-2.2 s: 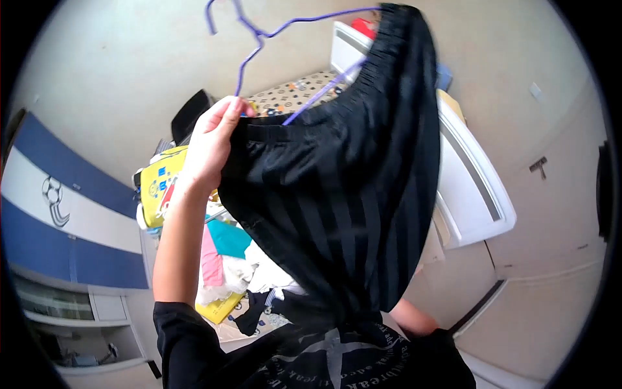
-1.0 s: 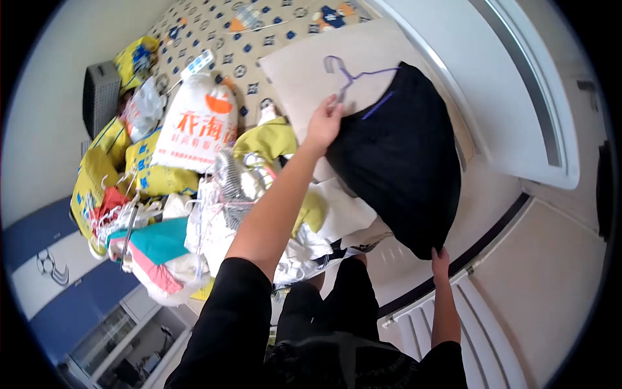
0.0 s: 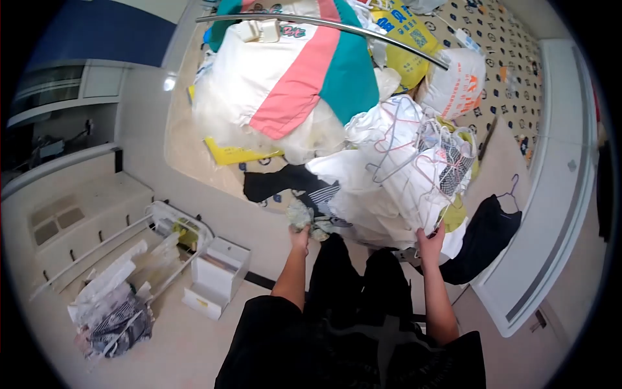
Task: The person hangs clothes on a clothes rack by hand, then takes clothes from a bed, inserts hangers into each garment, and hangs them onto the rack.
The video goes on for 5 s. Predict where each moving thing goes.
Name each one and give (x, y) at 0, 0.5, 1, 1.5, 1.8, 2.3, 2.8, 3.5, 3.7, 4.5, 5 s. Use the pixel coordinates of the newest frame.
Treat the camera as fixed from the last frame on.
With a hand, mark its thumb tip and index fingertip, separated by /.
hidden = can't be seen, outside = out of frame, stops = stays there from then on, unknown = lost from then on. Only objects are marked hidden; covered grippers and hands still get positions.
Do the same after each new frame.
green floral shorts: (301, 214) (308, 212) (338, 224) (388, 258) (407, 261) (393, 244) (397, 218) (468, 282) (496, 299) (504, 349) (495, 379)
pink wire hanger: (428, 180) (428, 180) (428, 180) (442, 202) (434, 217) (441, 193) (465, 218) (488, 237) (502, 246) (537, 271) (527, 282)
left hand: (307, 226)/(291, 226) (292, 215)/(299, 212) (300, 227)/(317, 208) (370, 230)/(390, 223) (416, 223)/(417, 216) (398, 209)/(398, 211) (400, 185)/(412, 188) (472, 247)/(496, 243) (510, 259)/(535, 257) (524, 340)/(532, 320) (522, 363)/(534, 345)
right hand: (416, 231)/(437, 220) (433, 217)/(462, 204) (452, 209)/(467, 196) (469, 252)/(488, 236) (460, 265)/(479, 250) (482, 230)/(481, 220) (498, 255)/(512, 243) (485, 300)/(500, 289) (494, 322)/(513, 306) (536, 324)/(544, 325) (538, 336)/(544, 339)

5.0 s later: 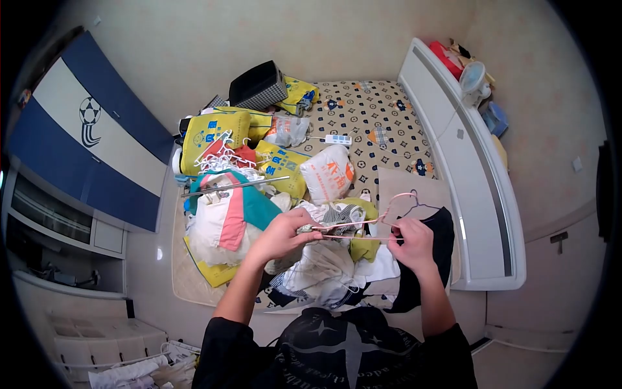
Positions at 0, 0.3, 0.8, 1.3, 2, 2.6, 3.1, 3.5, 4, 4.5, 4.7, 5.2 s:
green floral shorts: (296, 248) (324, 240) (319, 245) (324, 244) (341, 231) (396, 213) (437, 272) (428, 248) (427, 235) (422, 235) stops
pink wire hanger: (362, 226) (354, 226) (356, 215) (337, 220) (340, 207) (380, 223) (451, 239) (424, 219) (424, 205) (418, 204) stops
left hand: (320, 238)/(319, 228) (329, 238)/(326, 232) (327, 232)/(332, 224) (297, 228)/(298, 226) (309, 204)/(309, 190) (387, 241)/(389, 231) (445, 250)/(448, 247) (423, 224)/(423, 223) (413, 220)/(414, 215) (326, 269)/(329, 266) (306, 270)/(307, 266) (310, 261)/(313, 256)
right hand: (395, 235)/(398, 230) (379, 241)/(379, 228) (348, 229)/(347, 222) (378, 228)/(375, 224) (379, 241)/(376, 229) (395, 260)/(411, 242) (450, 281)/(443, 271) (443, 267)/(438, 267) (440, 262)/(440, 262) (351, 255)/(352, 250) (329, 253)/(334, 245) (334, 245)/(336, 245)

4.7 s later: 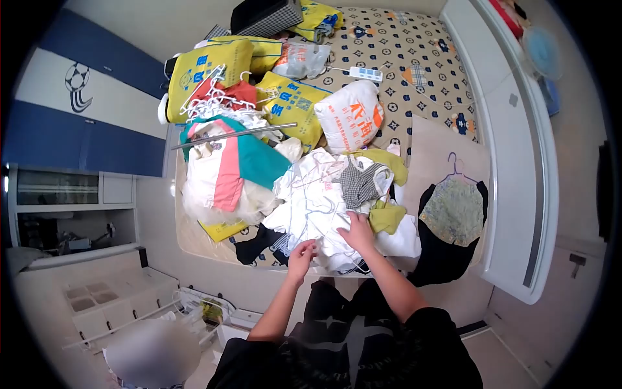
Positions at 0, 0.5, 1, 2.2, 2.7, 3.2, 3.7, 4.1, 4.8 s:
white wire hanger: (345, 248) (352, 251) (350, 251) (349, 247) (346, 246) (341, 257) (313, 260) (300, 260) (263, 67)
yellow-green top: (387, 204) (387, 204) (387, 204) (387, 204) (387, 204) (387, 204) (380, 212) (374, 221) (307, 152)
light blue wire hanger: (316, 209) (316, 209) (323, 201) (341, 195) (338, 206) (322, 214) (324, 213) (324, 213) hidden
left hand: (311, 246)/(314, 240) (315, 245)/(320, 235) (305, 233)/(308, 221) (328, 214)/(322, 209) (334, 223)/(335, 220) (332, 236)/(335, 227) (303, 228)/(315, 230) (318, 244)/(307, 222) (220, 210)/(262, 164)
right hand: (342, 227)/(349, 217) (348, 224)/(351, 222) (344, 221)/(344, 218) (346, 225)/(347, 221) (350, 217)/(350, 214) (338, 228)/(337, 219) (372, 225)/(380, 215) (377, 217)/(379, 216) (354, 259)/(376, 208)

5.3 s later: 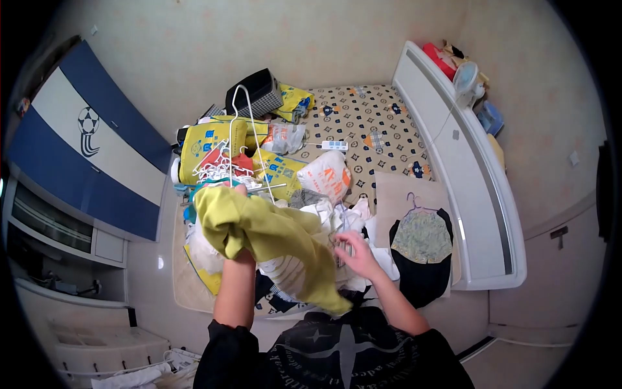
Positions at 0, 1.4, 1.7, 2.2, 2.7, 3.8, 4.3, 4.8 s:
white wire hanger: (245, 141) (365, 210) (369, 222) (352, 214) (286, 235) (335, 264) (336, 263) (323, 253)
yellow-green top: (272, 238) (330, 267) (341, 264) (350, 255) (343, 260) (342, 257) (339, 254) (362, 252)
left hand: (244, 200)/(238, 191) (348, 240)/(356, 234) (358, 249)/(356, 248) (350, 239)/(349, 234) (298, 235)/(302, 235) (342, 264)/(342, 260) (350, 263)/(349, 260) (323, 248)/(329, 250)
right hand: (333, 257)/(335, 233) (363, 259)/(363, 255) (380, 252)/(381, 244) (372, 238)/(373, 233) (388, 232)/(389, 226) (382, 237)/(389, 229) (365, 247)/(375, 238) (407, 238)/(415, 230)

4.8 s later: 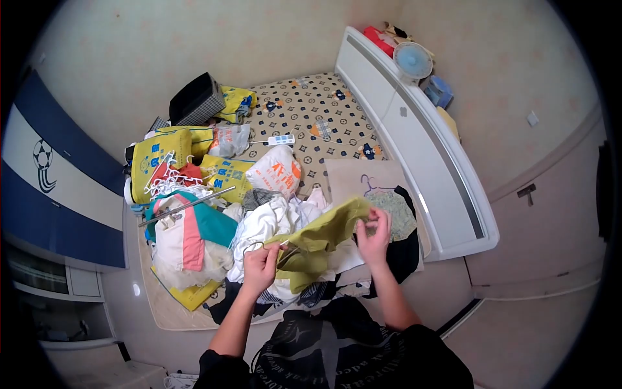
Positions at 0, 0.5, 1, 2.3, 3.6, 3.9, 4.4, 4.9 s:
white wire hanger: (277, 251) (261, 252) (264, 253) (294, 236) (279, 228) (257, 225) (290, 221) (316, 206)
yellow-green top: (316, 243) (305, 253) (297, 256) (305, 259) (305, 246) (311, 242) (297, 245) (295, 241)
left hand: (275, 246)/(283, 247) (261, 247)/(269, 252) (270, 254)/(276, 255) (307, 267)/(302, 252) (270, 236)/(272, 236) (253, 226)/(255, 225) (269, 227)/(271, 225) (245, 221)/(248, 207)
right hand: (362, 221)/(370, 211) (340, 229)/(336, 223) (328, 242)/(327, 237) (343, 232)/(342, 229) (360, 226)/(360, 214) (386, 213)/(386, 212) (364, 226)/(369, 203) (363, 216)/(362, 214)

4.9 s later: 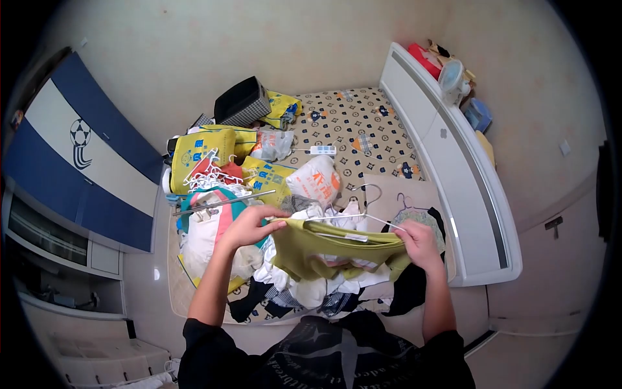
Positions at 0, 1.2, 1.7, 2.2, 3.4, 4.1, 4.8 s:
black striped shorts on purple hanger: (408, 287) (408, 287) (408, 287) (408, 287) (412, 275) (334, 380) outside
green floral shorts: (420, 222) (420, 222) (420, 222) (420, 222) (416, 249) outside outside
pink wire hanger: (407, 207) (407, 207) (407, 207) (407, 207) (416, 233) outside outside
white wire hanger: (355, 218) (350, 224) (348, 233) (355, 216) outside outside outside
yellow-green top: (330, 249) (329, 249) (319, 240) (377, 227) (322, 322) outside outside
left hand: (286, 224)/(290, 211) (296, 233)/(288, 225) (336, 259)/(342, 243) (358, 226)/(354, 214) outside outside outside
right hand: (397, 233)/(396, 231) (393, 238)/(392, 234) (377, 258)/(377, 254) (424, 218)/(427, 210) (423, 240)/(428, 240) outside outside

